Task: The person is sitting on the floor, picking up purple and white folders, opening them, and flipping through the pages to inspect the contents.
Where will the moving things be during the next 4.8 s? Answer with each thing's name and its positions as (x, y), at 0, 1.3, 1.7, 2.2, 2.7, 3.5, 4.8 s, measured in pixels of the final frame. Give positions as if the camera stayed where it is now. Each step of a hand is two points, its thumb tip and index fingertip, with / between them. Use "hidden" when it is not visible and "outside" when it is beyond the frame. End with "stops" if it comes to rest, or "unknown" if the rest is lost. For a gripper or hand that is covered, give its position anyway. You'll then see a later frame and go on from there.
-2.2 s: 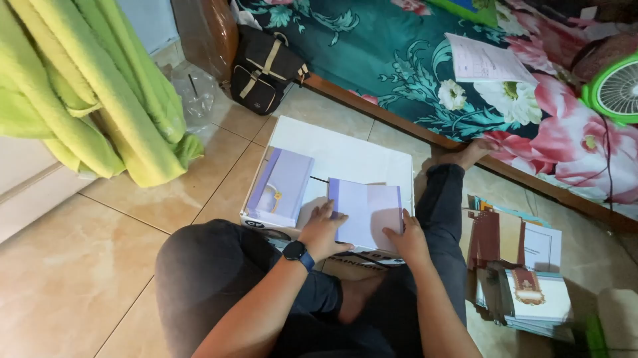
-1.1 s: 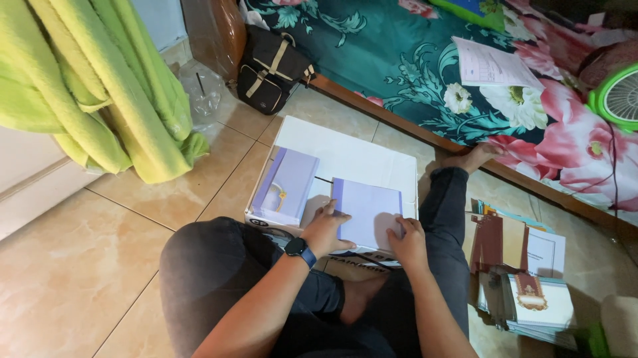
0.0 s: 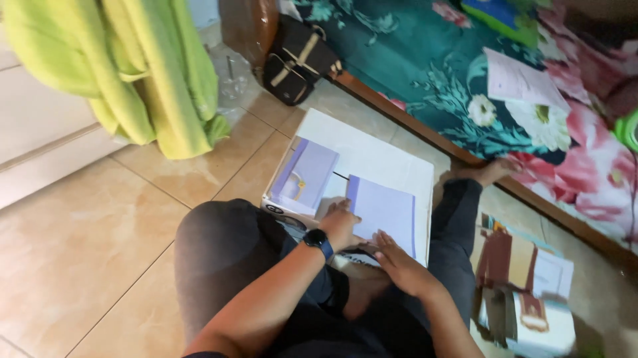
lavender folded card: (305, 176) (390, 204) (382, 215) (379, 214) (379, 210) (378, 215) hidden
lavender folded card: hidden (300, 178) (300, 178) (300, 178) (300, 178) (300, 178) (375, 199)
left hand: (364, 242)/(356, 224) (363, 232)/(362, 210) (363, 245)/(352, 212) (361, 242)/(354, 213) (362, 240)/(351, 216) (357, 243)/(348, 222) (362, 230)/(363, 211)
right hand: (379, 257)/(377, 238) (408, 218)/(415, 213) (400, 232)/(419, 220) (398, 231)/(414, 219) (384, 231)/(389, 217) (372, 253)/(374, 237) (402, 216)/(406, 210)

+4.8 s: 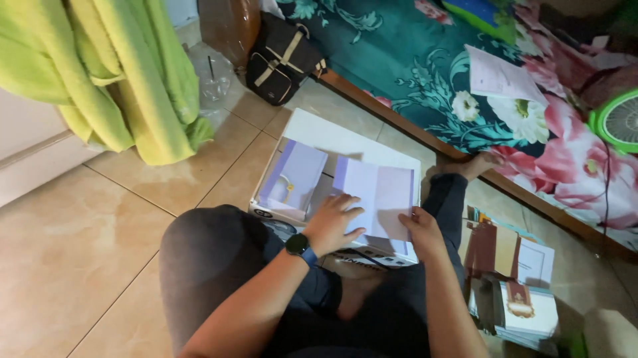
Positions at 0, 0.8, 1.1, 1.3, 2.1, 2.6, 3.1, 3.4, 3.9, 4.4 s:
lavender folded card: (374, 199) (374, 213) (374, 211) (372, 211) (372, 211) (389, 204) stops
left hand: (362, 230)/(363, 212) (357, 239)/(350, 215) (357, 239)/(349, 217) (356, 240)/(345, 218) (358, 240)/(346, 220) (417, 227)/(428, 215) (462, 258)/(478, 225) (430, 258)/(445, 223) (419, 304)/(435, 268) (391, 308)/(408, 271)
right hand: (401, 216)/(404, 209) (397, 234)/(410, 223) (384, 232)/(383, 217) (371, 213)/(373, 194) (367, 208)/(372, 192) (362, 237)/(365, 204) (361, 211)/(370, 192) (368, 211)/(376, 192) (369, 209)/(377, 190) (377, 210)/(386, 189)

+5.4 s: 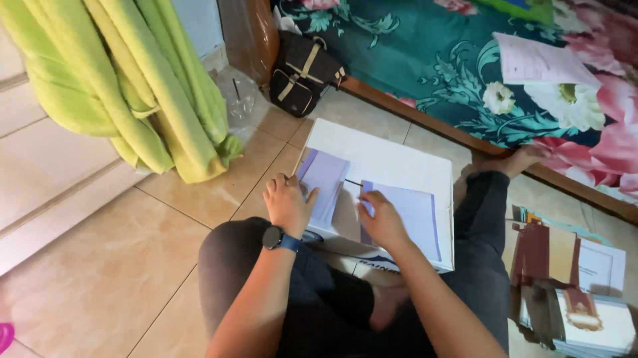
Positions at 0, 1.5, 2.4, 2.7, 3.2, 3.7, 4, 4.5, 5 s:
lavender folded card: (319, 187) (397, 210) (396, 210) (397, 211) (377, 216) (377, 216) (377, 216) hidden hidden
lavender folded card: hidden (313, 182) (313, 182) (313, 182) (314, 181) (319, 176) (354, 192) (390, 213) (392, 213)
left hand: (316, 194)/(296, 187) (380, 239)/(372, 216) (378, 242)/(370, 221) (380, 245)/(370, 223) (342, 200)/(340, 198) (315, 198)/(305, 184) (379, 238)/(379, 221) (379, 247)/(365, 217) (376, 243)/(369, 220)
right hand: (361, 207)/(359, 200) (420, 226)/(429, 218) (386, 202)/(390, 186) (385, 232)/(389, 208) (370, 220)/(375, 213) (332, 201)/(328, 198) (391, 208)/(391, 200) (418, 231)/(432, 218) (416, 231)/(430, 222)

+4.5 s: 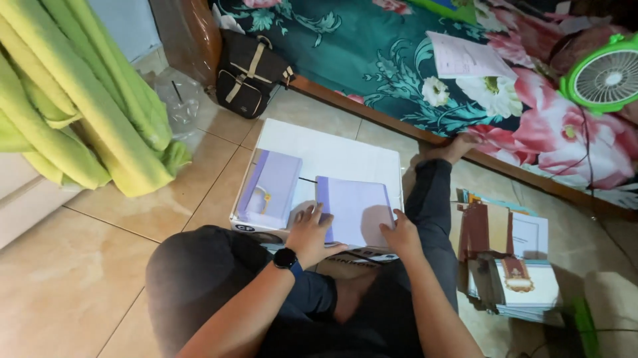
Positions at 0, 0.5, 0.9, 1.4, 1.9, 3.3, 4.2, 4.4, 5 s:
lavender folded card: (270, 188) (270, 188) (270, 188) (270, 188) (275, 188) (354, 211) (353, 212) (353, 209) (354, 219)
left hand: (346, 246)/(331, 218) (342, 243)/(335, 220) (339, 244)/(329, 223) (340, 239)/(329, 221) (264, 198)/(253, 203) (339, 244)/(334, 222) (343, 244)/(331, 221) (343, 241)/(331, 220) (286, 212)/(260, 196)
right hand: (382, 226)/(395, 212) (381, 227)/(393, 217) (355, 220)/(353, 203) (353, 249)/(354, 224) (293, 219)/(288, 207) (376, 235)/(388, 217) (348, 202)/(352, 184) (348, 231)/(349, 210) (303, 226)/(297, 205)

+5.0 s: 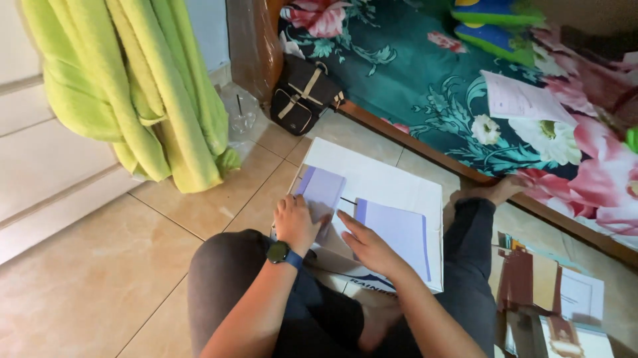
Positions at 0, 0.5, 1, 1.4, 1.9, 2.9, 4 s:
lavender folded card: (317, 198) (340, 195) (398, 230) stops
lavender folded card: hidden hidden (314, 197) (314, 197) (314, 197) (314, 197) (346, 197)
left hand: (324, 221)/(302, 202) (359, 227)/(359, 219) (380, 262)/(377, 241) (380, 262)/(371, 238) (381, 262)/(374, 239) (376, 258)/(364, 243) (356, 234)/(359, 218)
right hand: (343, 235)/(338, 215) (373, 209)/(356, 212) (427, 249)/(433, 238) (420, 249)/(432, 235) (411, 251)/(419, 237) (387, 279)/(387, 254) (376, 206)/(362, 205)

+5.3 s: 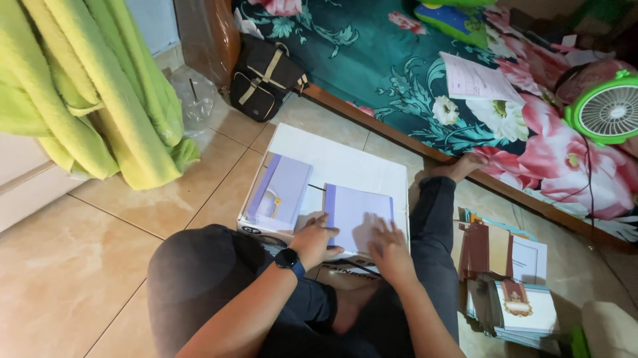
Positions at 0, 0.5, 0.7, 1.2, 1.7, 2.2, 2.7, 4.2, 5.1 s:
lavender folded card: (279, 192) (279, 192) (279, 192) (279, 192) (282, 185) (325, 197) (359, 219) stops
left hand: (342, 250)/(337, 231) (340, 249)/(334, 232) (339, 248)/(334, 232) (339, 250)/(333, 236) (295, 206)/(259, 196) (343, 235)/(343, 225) (348, 244)/(339, 223) (347, 252)/(338, 230) (342, 256)/(337, 234)
right hand: (368, 244)/(371, 229) (350, 221)/(354, 205) (352, 249)/(356, 228) (346, 240)/(354, 221) (342, 256)/(356, 231) (374, 228)/(355, 229) (381, 230)/(394, 216) (366, 231)/(366, 219) (357, 253)/(356, 234)

